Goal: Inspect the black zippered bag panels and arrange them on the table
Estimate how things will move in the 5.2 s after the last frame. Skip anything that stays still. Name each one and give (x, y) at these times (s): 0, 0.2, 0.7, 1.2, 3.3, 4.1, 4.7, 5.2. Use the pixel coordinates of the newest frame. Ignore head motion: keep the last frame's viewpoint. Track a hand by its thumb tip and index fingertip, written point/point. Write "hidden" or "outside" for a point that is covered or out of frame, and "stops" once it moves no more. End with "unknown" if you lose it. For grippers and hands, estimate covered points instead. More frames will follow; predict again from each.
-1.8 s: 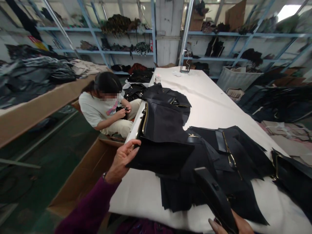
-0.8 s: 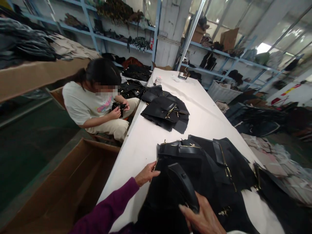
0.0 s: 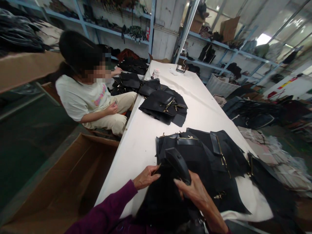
black zippered bag panel: (158, 195) (161, 188) (163, 182) (157, 175) (152, 160) (150, 160) (149, 160) (147, 163)
black handheld trimmer tool: (179, 166) (189, 172) (185, 188) (177, 192) (218, 214) (195, 180) (195, 176) (184, 179)
left hand: (162, 176)/(165, 176) (160, 162)/(162, 158) (155, 178)/(155, 193) (150, 178)/(149, 180) (129, 187)/(134, 189) (169, 168)/(171, 171) (158, 171)/(159, 174) (154, 177)/(156, 177)
right hand: (176, 180)/(180, 183) (184, 185)/(188, 188) (183, 203)/(187, 206) (179, 210)/(180, 209) (214, 232)/outside (192, 190)/(196, 194) (193, 185)/(197, 191) (180, 189)/(185, 195)

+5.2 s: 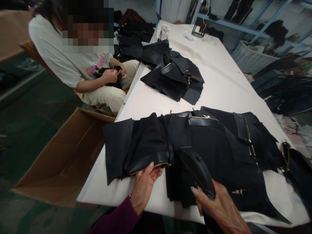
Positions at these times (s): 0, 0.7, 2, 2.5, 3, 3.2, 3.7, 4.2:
black zippered bag panel: (146, 144) (142, 152) (141, 163) (142, 164) (143, 167) (144, 169) (140, 169) (137, 169)
black handheld trimmer tool: (198, 172) (185, 175) outside outside outside outside outside outside
left hand: (154, 163)/(157, 163) (145, 176)/(145, 176) (152, 208)/(153, 209) (155, 212)/(153, 215) (145, 216)/(145, 217) (146, 218)/(147, 216) (139, 211)/(142, 215) (141, 218)/(142, 219)
right hand: (192, 186)/(199, 195) (177, 191)/(185, 201) outside outside outside outside outside outside

